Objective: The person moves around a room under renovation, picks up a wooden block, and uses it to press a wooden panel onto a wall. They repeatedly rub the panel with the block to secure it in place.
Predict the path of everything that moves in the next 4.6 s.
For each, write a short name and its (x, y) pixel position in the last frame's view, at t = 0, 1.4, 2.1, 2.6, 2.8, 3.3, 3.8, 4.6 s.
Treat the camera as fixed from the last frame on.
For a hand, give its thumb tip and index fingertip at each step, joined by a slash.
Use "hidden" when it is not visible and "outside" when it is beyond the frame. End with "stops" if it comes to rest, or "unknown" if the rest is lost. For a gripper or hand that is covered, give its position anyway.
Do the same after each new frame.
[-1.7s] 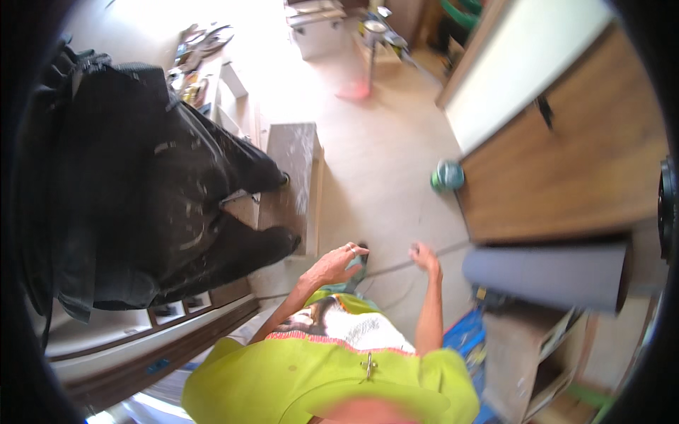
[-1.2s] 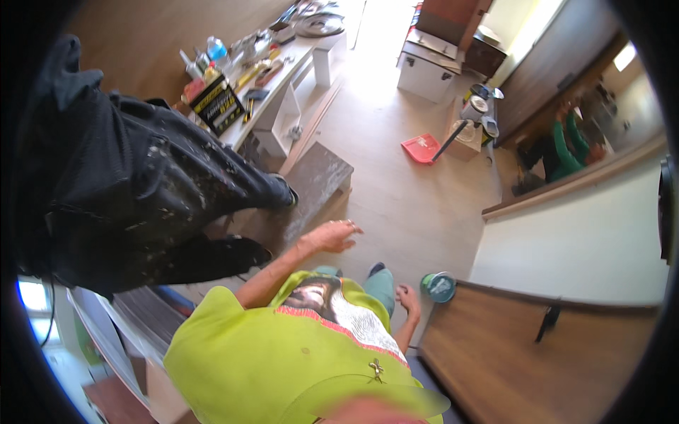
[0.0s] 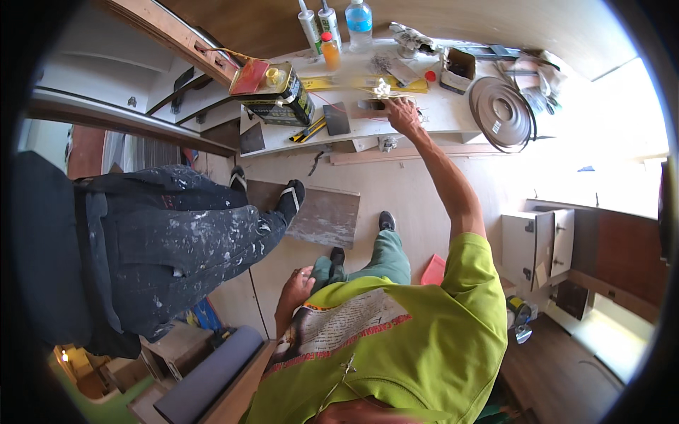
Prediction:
wooden hand plane block: (384, 106) (296, 365) (205, 375) (148, 334) (133, 310) (101, 252) (90, 190) (93, 94)
left hand: (313, 280)/(310, 268) (322, 329)/(316, 323) (230, 352)/(226, 352) (173, 327)/(173, 328) (157, 299)/(153, 299) (135, 241)/(133, 242) (117, 218)/(120, 220) (124, 93)/(126, 92)
right hand: (390, 112)/(384, 99) (346, 283)/(329, 289) (231, 333)/(236, 337) (170, 308)/(175, 314) (161, 284)/(164, 290) (138, 235)/(142, 237) (116, 182)/(119, 187) (132, 94)/(139, 90)

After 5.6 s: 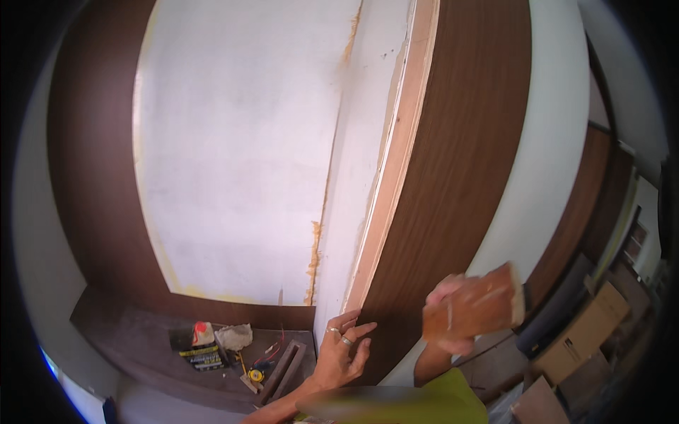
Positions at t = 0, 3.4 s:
wooden hand plane block: (473, 305) (551, 85)
left hand: (367, 340)/(373, 323) (160, 145)/(156, 121)
right hand: (460, 348)/(476, 264) (518, 89)/(556, 97)

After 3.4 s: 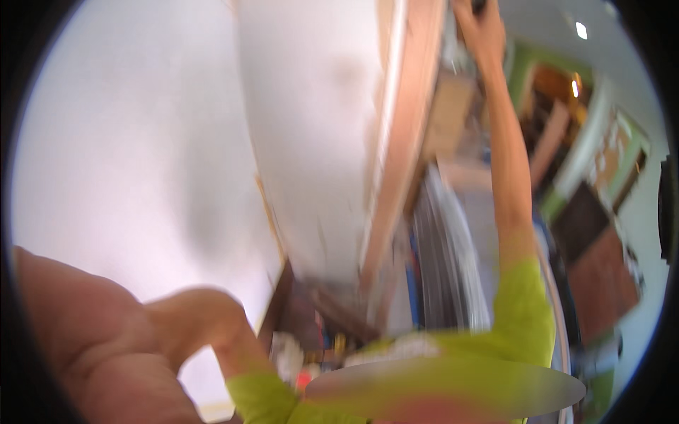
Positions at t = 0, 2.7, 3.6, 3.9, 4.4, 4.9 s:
wooden hand plane block: (474, 5) (416, 108) (448, 29) (417, 138) (420, 136) (422, 113)
right hand: (455, 5)/(468, 7) (403, 110)/(440, 82) (421, 54)/(459, 30) (403, 144)/(440, 119) (400, 158)/(438, 138) (405, 136)/(441, 112)

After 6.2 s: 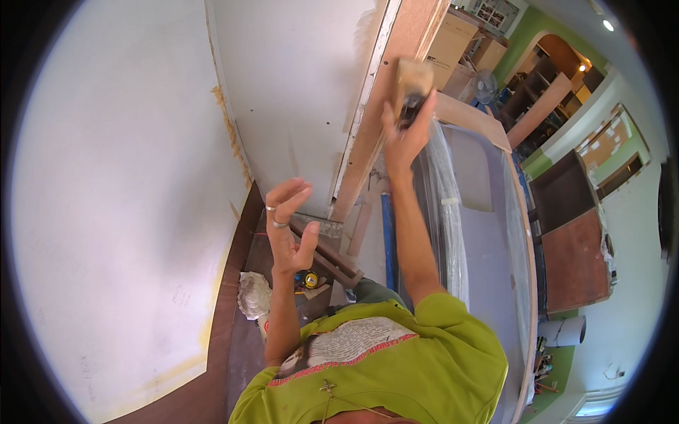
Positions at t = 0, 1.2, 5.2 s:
wooden hand plane block: (412, 91) (384, 209) (369, 215)
left hand: (312, 223)/(306, 193) (380, 156)/(376, 121) unknown
right hand: (385, 110)/(430, 94) (374, 222)/(397, 201) (360, 224)/(380, 207)

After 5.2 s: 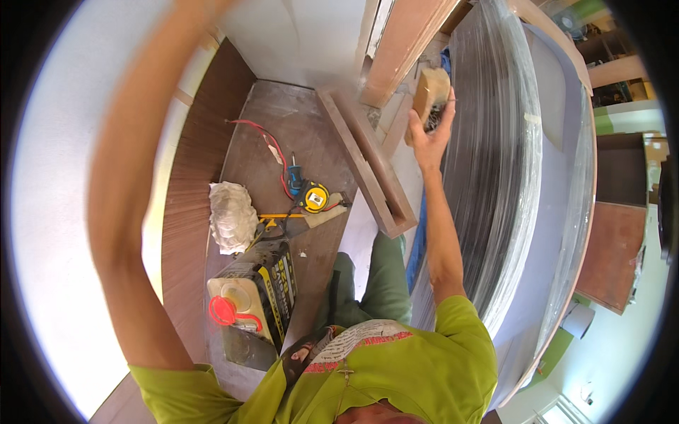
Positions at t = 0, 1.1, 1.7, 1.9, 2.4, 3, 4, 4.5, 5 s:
wooden hand plane block: (429, 103) (470, 151) (419, 209) (418, 249) (396, 294) (366, 337) (383, 366) (384, 365) (362, 360)
dark brown slotted wooden frame: (366, 161) (140, 235) (218, 366) (237, 352) (236, 340) (235, 355) stops
right hand: (411, 114)/(448, 93) (482, 144)/(457, 128) (435, 195)/(409, 209) (435, 237)/(408, 246) (410, 290)/(398, 284) (378, 333)/(370, 317) (443, 345)/(444, 338) (402, 372)/(398, 366) (451, 335)/(454, 326)

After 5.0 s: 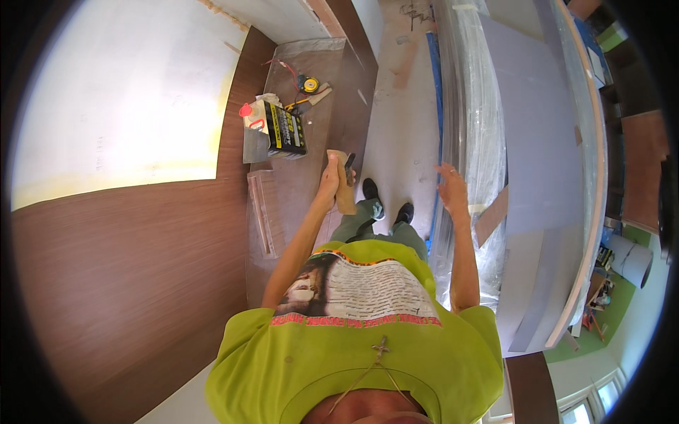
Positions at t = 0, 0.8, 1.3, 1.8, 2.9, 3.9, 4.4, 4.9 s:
wooden hand plane block: (343, 181) (365, 163) (358, 148) (344, 23) outside outside (327, 10) (334, 3)
left hand: (332, 154)/(350, 163) (358, 139)/(371, 145) (342, 150)/(348, 148) (333, 175)/(331, 164) (328, 176)/(329, 167) (327, 177)/(327, 167) (324, 172)/(324, 164) (323, 172)/(324, 163)
right hand: (437, 179)/(436, 167) (359, 162)/(376, 149) (356, 144)/(353, 147) (338, 40)/(353, 21) outside outside (326, 13)/outside outside

